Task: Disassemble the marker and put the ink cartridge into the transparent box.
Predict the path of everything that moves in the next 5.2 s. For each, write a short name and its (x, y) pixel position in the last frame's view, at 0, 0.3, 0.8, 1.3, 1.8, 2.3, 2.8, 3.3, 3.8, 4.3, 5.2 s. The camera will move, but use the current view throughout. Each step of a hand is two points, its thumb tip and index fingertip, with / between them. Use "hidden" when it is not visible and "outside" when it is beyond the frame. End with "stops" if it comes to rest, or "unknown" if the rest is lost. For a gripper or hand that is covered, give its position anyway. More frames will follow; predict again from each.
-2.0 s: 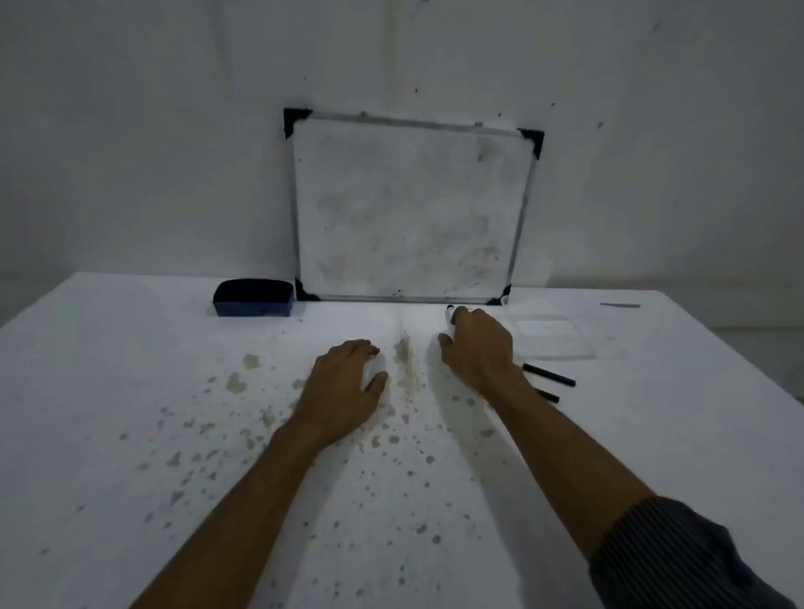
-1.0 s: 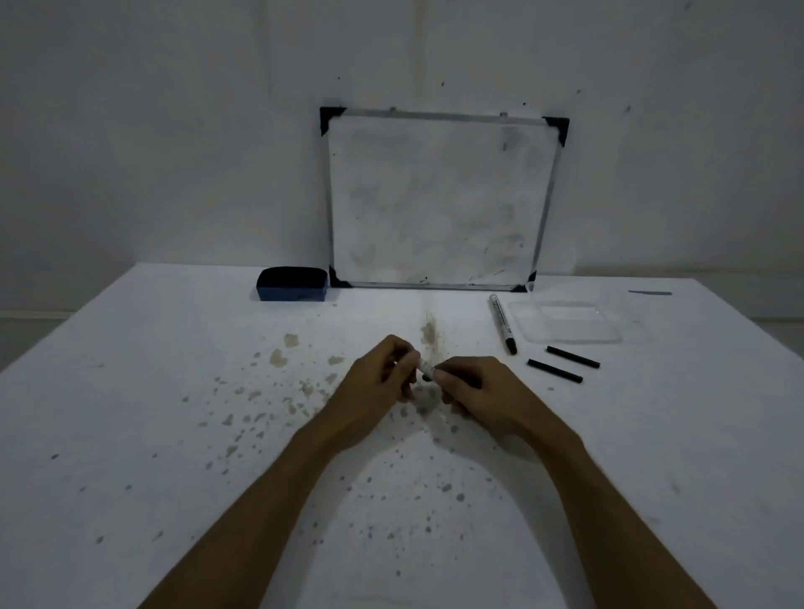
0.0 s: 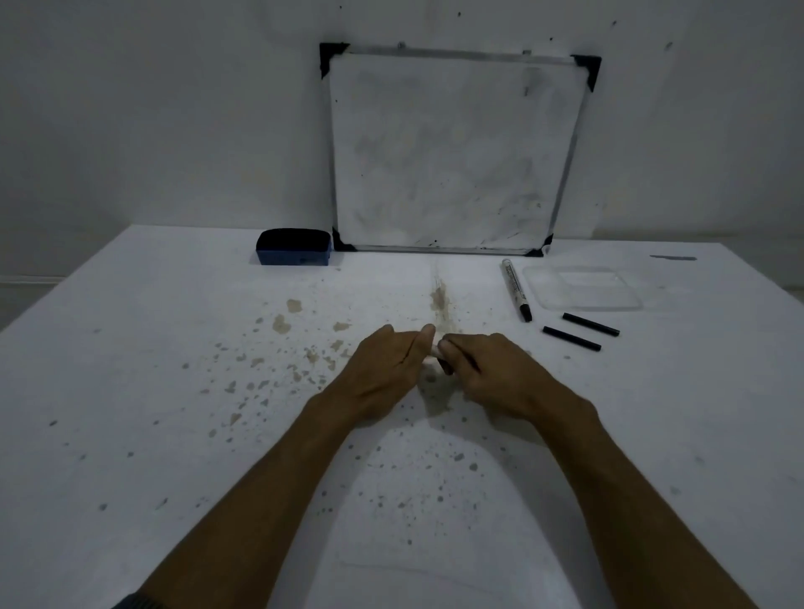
white marker with black cap: (438, 353) (444, 360) (436, 354) (445, 335) (453, 331) (467, 300) (480, 292) (430, 324) (466, 301) (503, 307) (496, 349)
small black marker end plug: hidden hidden hidden (403, 320) (410, 339) stops
black ink cartridge: hidden hidden hidden hidden hidden hidden hidden hidden (407, 355) (415, 335) (555, 320)
left hand: (428, 325)/(425, 375) (434, 337)/(428, 362) (421, 328)/(415, 355) (398, 314)/(400, 334) (405, 314)/(411, 305) (409, 306)/(415, 305) (410, 326)/(452, 329) (407, 328)/(447, 330) (423, 327)/(453, 335) (409, 334)/(426, 336) (549, 318)/(553, 322)
right hand: (441, 341)/(450, 372) (445, 337)/(448, 380) (440, 336)/(442, 373) (454, 327)/(447, 348) (445, 330)/(442, 310) (473, 298)/(464, 295) (453, 309)/(447, 307) (414, 330)/(417, 329) (452, 299)/(445, 309) (501, 297)/(483, 310) (632, 336)/(634, 330)

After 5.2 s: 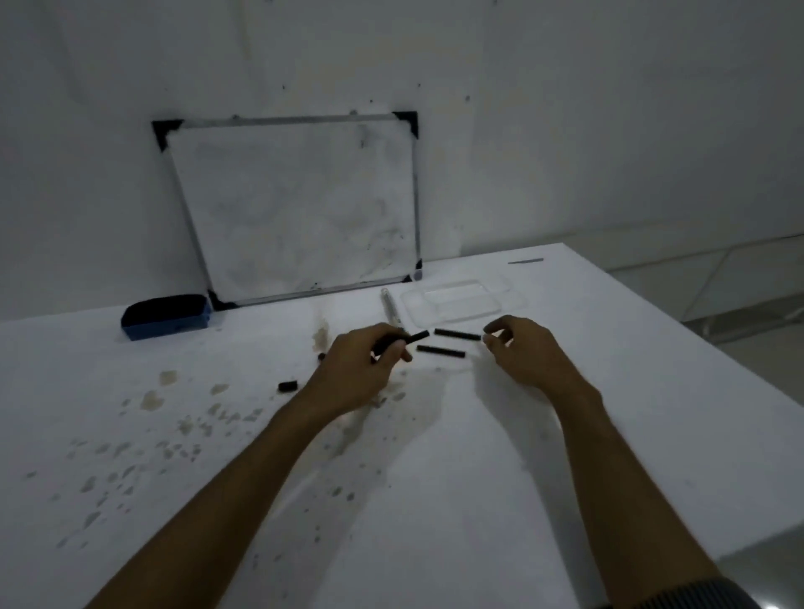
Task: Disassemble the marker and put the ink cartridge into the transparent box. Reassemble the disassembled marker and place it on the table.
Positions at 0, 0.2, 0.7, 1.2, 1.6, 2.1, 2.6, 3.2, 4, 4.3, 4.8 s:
white marker with black cap: (368, 377) (369, 386) (369, 386) (369, 386) (348, 392) (317, 401) (282, 412) (291, 419) (228, 406) (224, 410) (253, 416)
small black marker end plug: (288, 387) (288, 387) (288, 387) (288, 387) (288, 387) (288, 387) (288, 387) (288, 387) (288, 387) (288, 387) (320, 359)
black ink cartridge: (407, 340) (457, 268) (463, 292) (474, 309) stops
black ink cartridge: (441, 352) (441, 352) (441, 352) (441, 352) (442, 350) (433, 322) (355, 334) (347, 353) hidden hidden hidden
left hand: (402, 340)/(409, 342) (453, 269)/(451, 272) (464, 297)/(456, 289) (438, 323)/(440, 323) (382, 387)/(391, 370) (383, 341)/(386, 336) (308, 371)/(332, 365) (317, 377)/(336, 367) (244, 361)/(265, 356) (246, 360)/(263, 355) (280, 371)/(290, 363)
right hand: (486, 338)/(489, 332) (509, 331)/(532, 320) (509, 332)/(531, 323) (485, 338)/(484, 336) (456, 356)/(457, 352) (452, 336)/(446, 336) (363, 327)/(355, 332) (357, 337)/(346, 340) (309, 389)/(303, 369) (278, 382)/(283, 360) (322, 349)/(306, 348)

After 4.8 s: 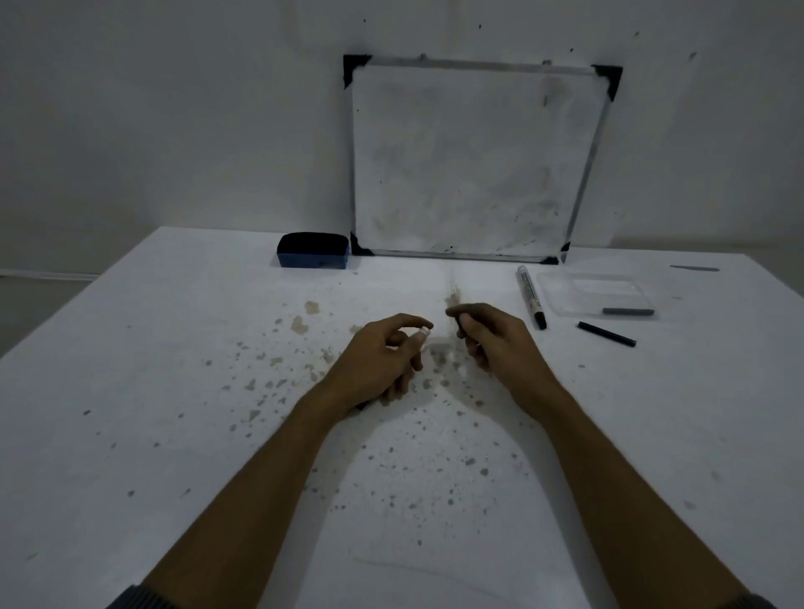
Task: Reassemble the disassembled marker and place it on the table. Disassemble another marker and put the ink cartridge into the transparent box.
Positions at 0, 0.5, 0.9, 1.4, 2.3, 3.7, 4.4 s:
white marker with black cap: (393, 365) (423, 356) (430, 352) (416, 361) (357, 269) (372, 287) (372, 287)
small black marker end plug: (461, 325) (470, 316) (462, 318) (452, 321) (361, 246) (385, 260) (385, 260)
printed marker with black cap: (533, 298) (533, 298) (533, 298) (533, 298) (533, 298) (517, 295) (477, 330)
left hand: (425, 328)/(433, 323) (450, 322)/(450, 317) (454, 328)/(451, 324) (444, 323)/(445, 336) (356, 284)/(350, 299) (460, 312)/(456, 305) (467, 332)/(469, 316)
right hand: (467, 316)/(450, 312) (479, 307)/(465, 303) (472, 315)/(465, 303) (460, 317)/(447, 312) (427, 319)/(442, 300) (526, 308)/(528, 308) (495, 295)/(489, 343)

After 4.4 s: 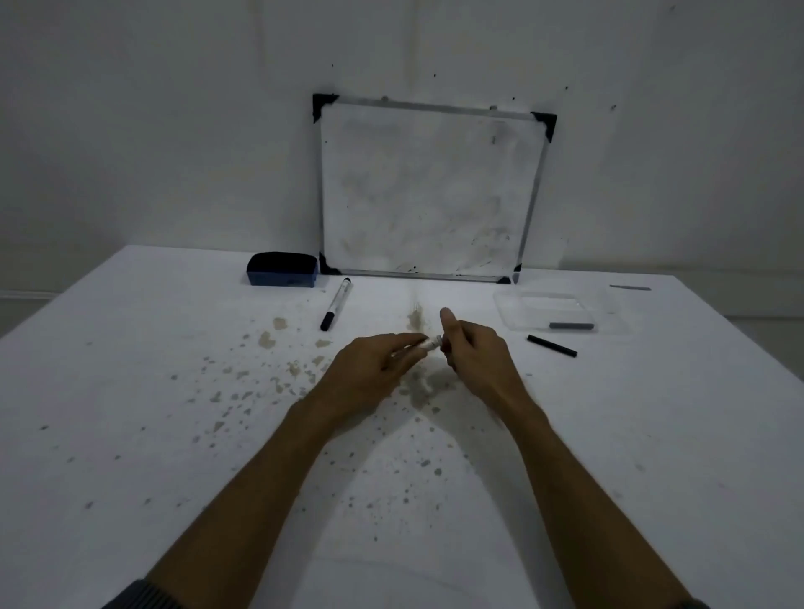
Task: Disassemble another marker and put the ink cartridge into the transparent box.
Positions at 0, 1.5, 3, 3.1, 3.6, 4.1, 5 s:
printed marker with black cap: (435, 343) (437, 370) (401, 331) (398, 317) (406, 328) (368, 319) (395, 365)
black ink cartridge: hidden hidden hidden (458, 327) (464, 358) (466, 336) (565, 332)
left hand: (422, 343)/(426, 329) (431, 364)/(438, 381) (422, 323)/(430, 332) (412, 311)/(424, 319) (418, 319)/(426, 342) (380, 313)/(386, 347) (498, 335)/(486, 321)
right hand: (447, 310)/(444, 354) (448, 335)/(446, 375) (462, 320)/(440, 333) (478, 324)/(443, 338) (456, 332)/(438, 349) (477, 325)/(464, 348) (567, 338)/(562, 329)

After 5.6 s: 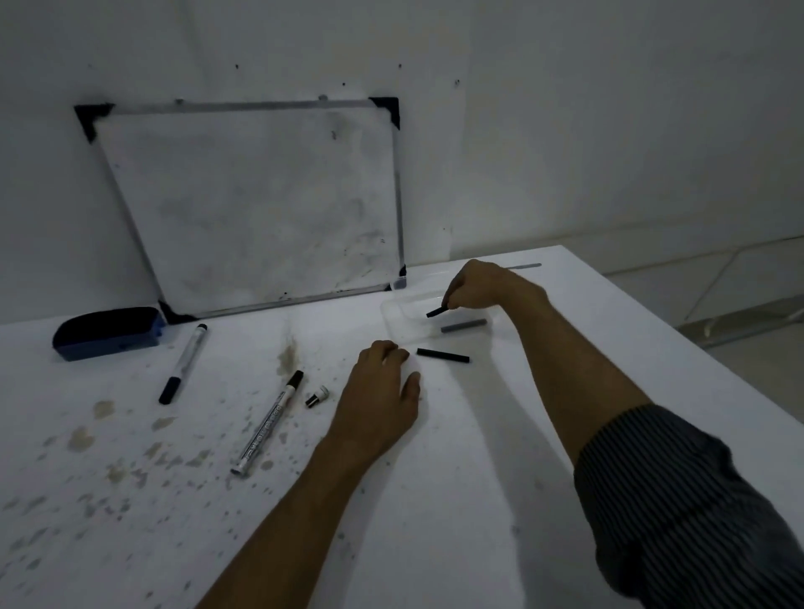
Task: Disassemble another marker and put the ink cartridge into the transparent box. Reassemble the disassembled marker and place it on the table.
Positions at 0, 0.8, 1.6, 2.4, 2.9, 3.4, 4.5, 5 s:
printed marker with black cap: (268, 423) hidden (240, 333) (244, 442) (238, 463) (239, 462) (244, 458) (251, 415)
white and black marker end cap: (317, 397) (317, 397) (317, 397) (317, 397) (315, 400) (313, 404) (277, 409) (270, 370)
black ink cartridge: (441, 310) (458, 327) stops
black ink cartridge: (443, 355) (442, 355) (349, 338) (298, 373) (284, 412) hidden hidden hidden
left hand: (413, 373)/(404, 352) (330, 390)/(317, 371) (182, 368)/(195, 357) (242, 392)/(274, 392) (258, 423)/(276, 416) (251, 421)/(271, 410) (252, 422)/(271, 415) (234, 422)/(243, 400)
right hand: (450, 309)/(447, 307) (449, 364)/(457, 347) (352, 350)/(343, 347) (313, 367)/(296, 382) (294, 404)/(267, 388) (313, 408)/(310, 388) (279, 406)/(270, 396) (275, 366)/(268, 363)

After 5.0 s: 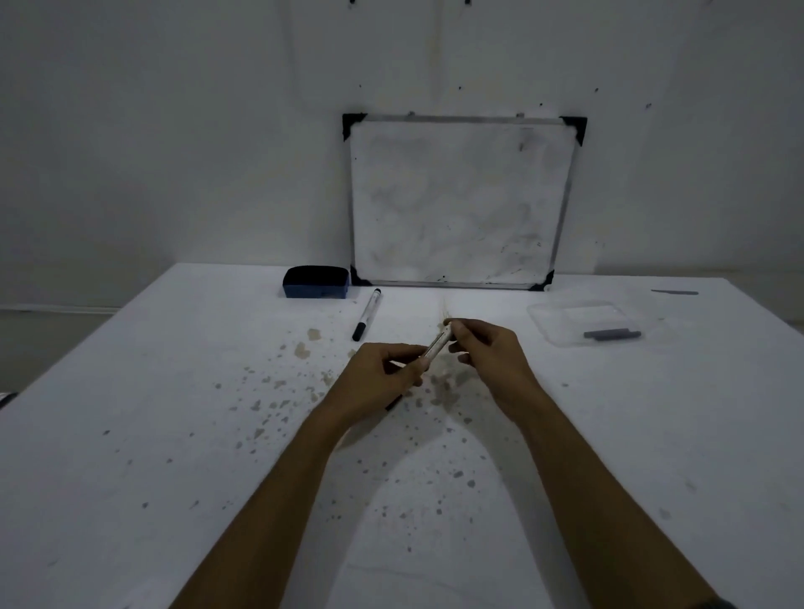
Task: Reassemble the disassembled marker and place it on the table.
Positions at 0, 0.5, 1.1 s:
printed marker with black cap: (421, 363) (345, 304) (366, 310)
white and black marker end cap: (448, 328) (363, 280) (370, 289)
left hand: (426, 358)/(428, 345) (342, 312)/(339, 308) (379, 317)/(364, 321)
right hand: (456, 324)/(447, 323) (415, 335)/(412, 331) (432, 328)/(434, 320)

